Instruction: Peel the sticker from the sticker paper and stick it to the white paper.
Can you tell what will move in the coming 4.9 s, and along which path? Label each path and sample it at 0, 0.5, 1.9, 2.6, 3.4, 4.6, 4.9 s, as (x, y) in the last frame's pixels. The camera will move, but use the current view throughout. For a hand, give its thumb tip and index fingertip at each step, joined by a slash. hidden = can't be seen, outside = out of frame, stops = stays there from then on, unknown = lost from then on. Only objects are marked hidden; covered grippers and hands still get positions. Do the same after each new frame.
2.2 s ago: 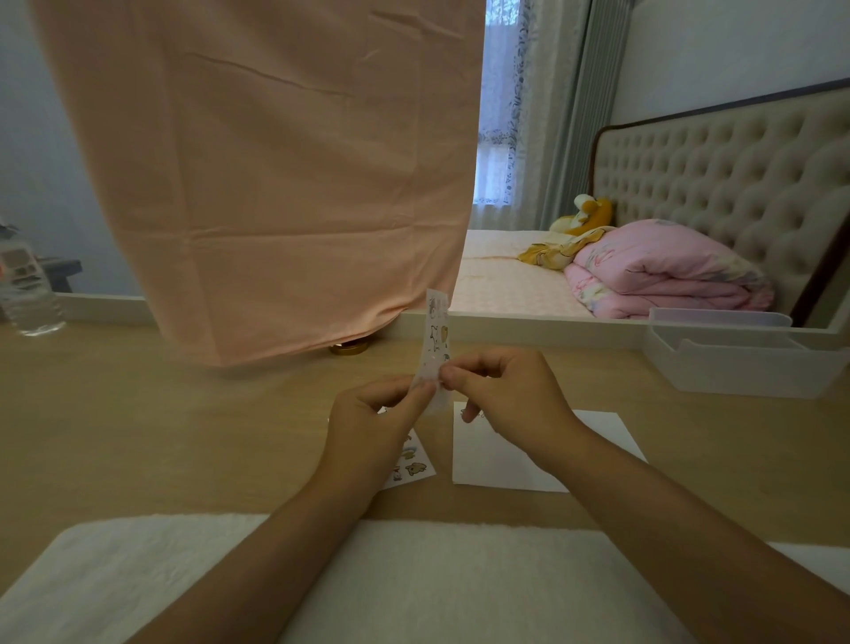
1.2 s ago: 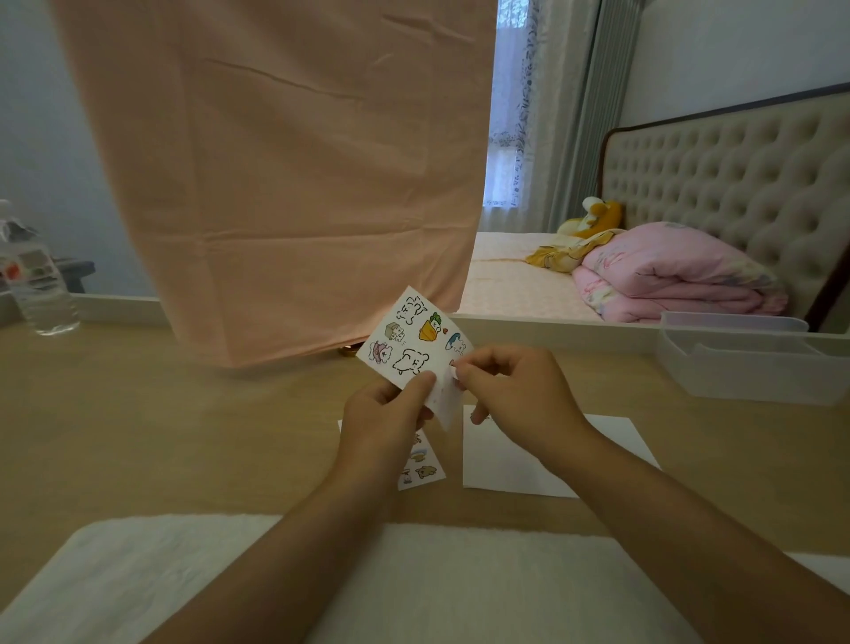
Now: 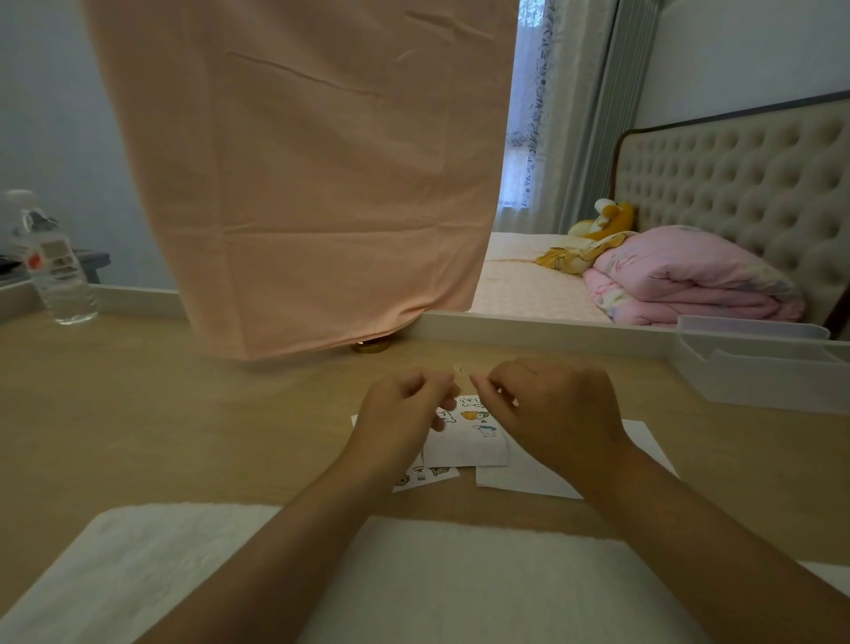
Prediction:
small arch-pattern sticker: (462, 370) (457, 391) (564, 368) (569, 386) (576, 398) (575, 414) (573, 415)
left hand: (446, 368)/(458, 391) (453, 389)/(466, 405) (539, 356)/(552, 364) (557, 386)/(558, 394) (558, 387)/(568, 404) (569, 426)/(566, 398) (570, 427)/(576, 405)
right hand: (480, 369)/(503, 394) (467, 389)/(497, 406) (584, 365)/(568, 375) (593, 381)/(571, 368) (583, 395)/(587, 405) (572, 412)/(596, 417) (570, 412)/(596, 416)

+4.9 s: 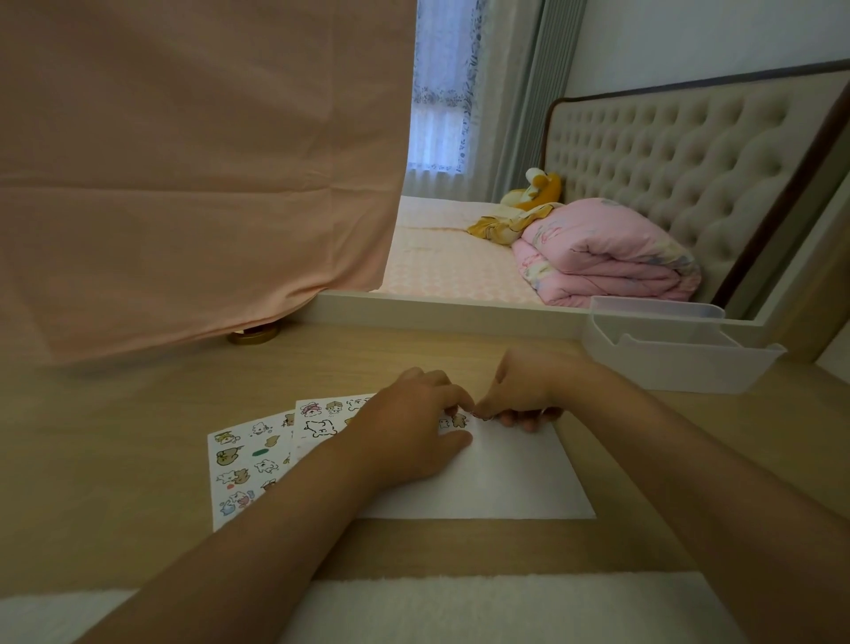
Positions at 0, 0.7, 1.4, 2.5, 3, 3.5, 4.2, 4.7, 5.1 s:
small cartoon sticker sheet: (324, 421) (324, 421) (324, 421) (324, 421) (289, 450) (262, 440) (266, 452) (281, 468) (273, 448)
blue and white cartoon sticker: hidden hidden hidden hidden (326, 441) (325, 422) (323, 390) (307, 380) (303, 379)
left hand: (473, 429)/(482, 402) (463, 432)/(464, 425) (463, 453)/(452, 393) (435, 418)/(437, 366) (293, 464)/(298, 390) (307, 429)/(295, 385) (296, 397)/(307, 385) (308, 416)/(320, 395) (300, 403)/(311, 386)
right hand: (476, 410)/(502, 415) (482, 435)/(473, 392) (482, 444)/(474, 393) (457, 427)/(457, 374) (326, 458)/(324, 395) (323, 395)/(328, 366) (334, 375)/(341, 304) (321, 381)/(305, 361) (318, 373)/(305, 354)

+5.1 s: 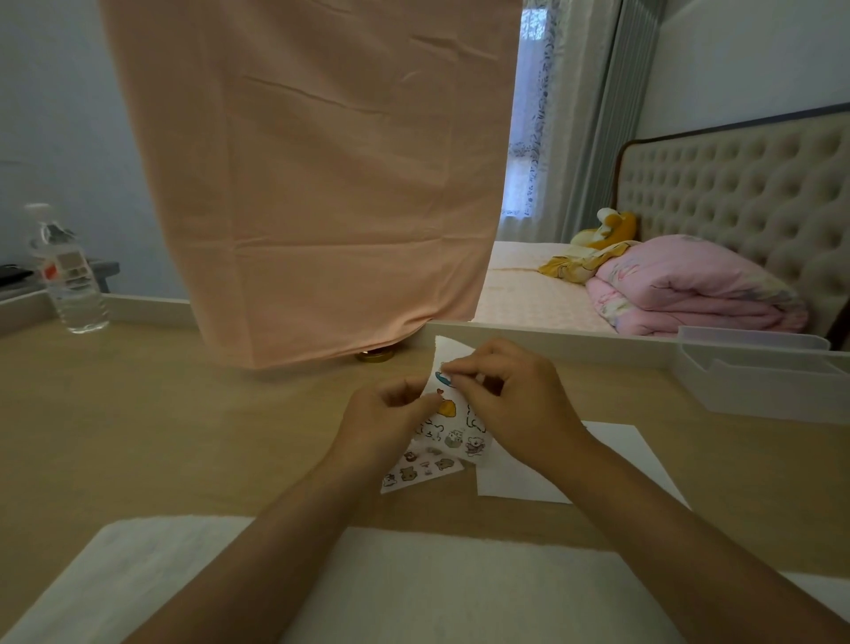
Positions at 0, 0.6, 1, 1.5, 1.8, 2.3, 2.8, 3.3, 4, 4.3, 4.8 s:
left hand: (442, 396)/(450, 384) (436, 384)/(449, 383) (440, 385)/(449, 386) (435, 383)/(444, 385) (434, 386)/(441, 388) (440, 378)/(448, 383) (447, 393)/(453, 372) (447, 399)/(455, 377) (447, 395)/(459, 389) (439, 405)/(456, 387) (441, 410)/(456, 369)
right hand: (454, 375)/(444, 361) (447, 378)/(439, 369) (448, 378)/(435, 374) (447, 370)/(446, 376) (451, 367)/(447, 378) (451, 373)/(446, 369) (456, 371)/(454, 374) (456, 377)/(452, 368) (456, 381)/(447, 377) stops

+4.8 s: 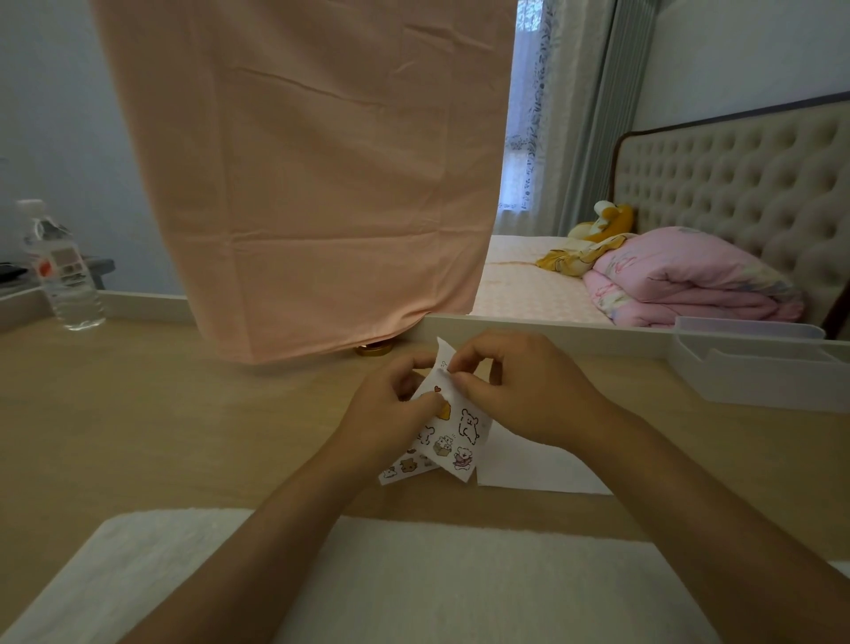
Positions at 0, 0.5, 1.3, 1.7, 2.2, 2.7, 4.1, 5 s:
small cartoon sticker sheet: (450, 410) (456, 394) (453, 397) (463, 388) (446, 361) (441, 356) (424, 340) (432, 345)
left hand: (440, 401)/(455, 360) (440, 373)/(449, 374) (440, 376)/(453, 369) (445, 360)/(452, 360) (432, 366)/(441, 371) (428, 367)/(431, 375) (429, 364)/(432, 354) (436, 365)/(434, 351)
right hand: (454, 371)/(449, 371) (449, 367)/(449, 369) (444, 364)/(446, 361) (450, 358)/(448, 354) (459, 353)/(449, 366) (460, 356)/(450, 373) (444, 367)/(444, 386) (445, 373)/(449, 392)

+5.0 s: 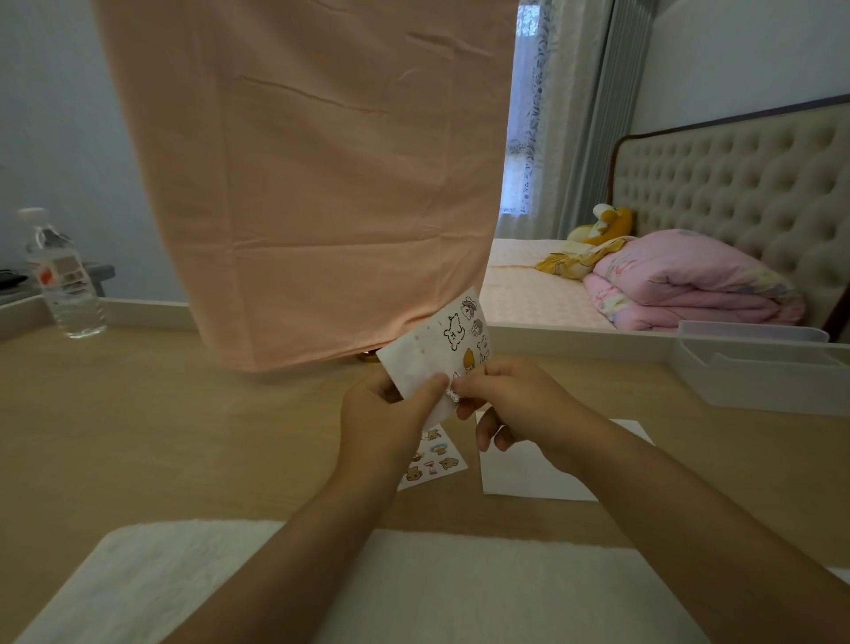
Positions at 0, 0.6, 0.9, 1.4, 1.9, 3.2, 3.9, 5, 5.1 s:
small cartoon sticker sheet: (437, 353) (440, 381) (436, 390) (437, 426) (436, 408) (436, 450) stops
blue and white cartoon sticker: (453, 392) (455, 396) (456, 398) (461, 422) (462, 409) (460, 384) (446, 401) (613, 399) (615, 409)
left hand: (441, 373)/(439, 359) (449, 406)/(432, 341) (444, 416)/(431, 358) (449, 435)/(445, 395) (448, 413)/(444, 401) (446, 409)/(441, 403) (427, 398)/(440, 416) (574, 425)/(575, 420) (577, 429)/(574, 419)
right hand: (450, 381)/(454, 399) (456, 394)/(467, 407) (457, 395)/(468, 406) (460, 416)/(474, 434) (464, 407)/(468, 424) (468, 380)/(462, 397) (471, 373)/(454, 374) (610, 395)/(613, 405) (610, 405)/(611, 412)

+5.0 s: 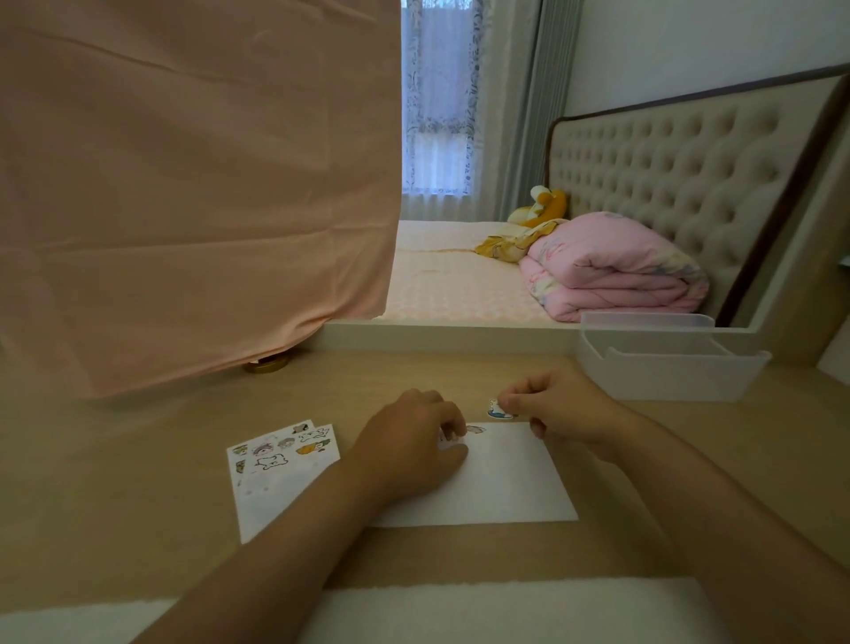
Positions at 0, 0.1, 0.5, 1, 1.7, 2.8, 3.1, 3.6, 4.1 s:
blue and white cartoon sticker: (499, 409) (502, 419) (500, 435) (491, 431) (504, 434) stops
left hand: (464, 437)/(466, 431) (466, 440)/(467, 429) (469, 440)/(474, 424) (468, 444)/(486, 420) (474, 450)/(507, 421) (496, 453)/(500, 442) (496, 448)/(497, 422) (492, 448)/(511, 420) (492, 449)/(497, 426)
right hand: (502, 402)/(505, 411) (502, 412)/(504, 419) (500, 422)/(502, 427) (494, 428)/(499, 433) (510, 434)/(493, 429) (522, 443)/(501, 417) (525, 442)/(506, 429) (525, 437)/(495, 414) (538, 433)/(515, 431)

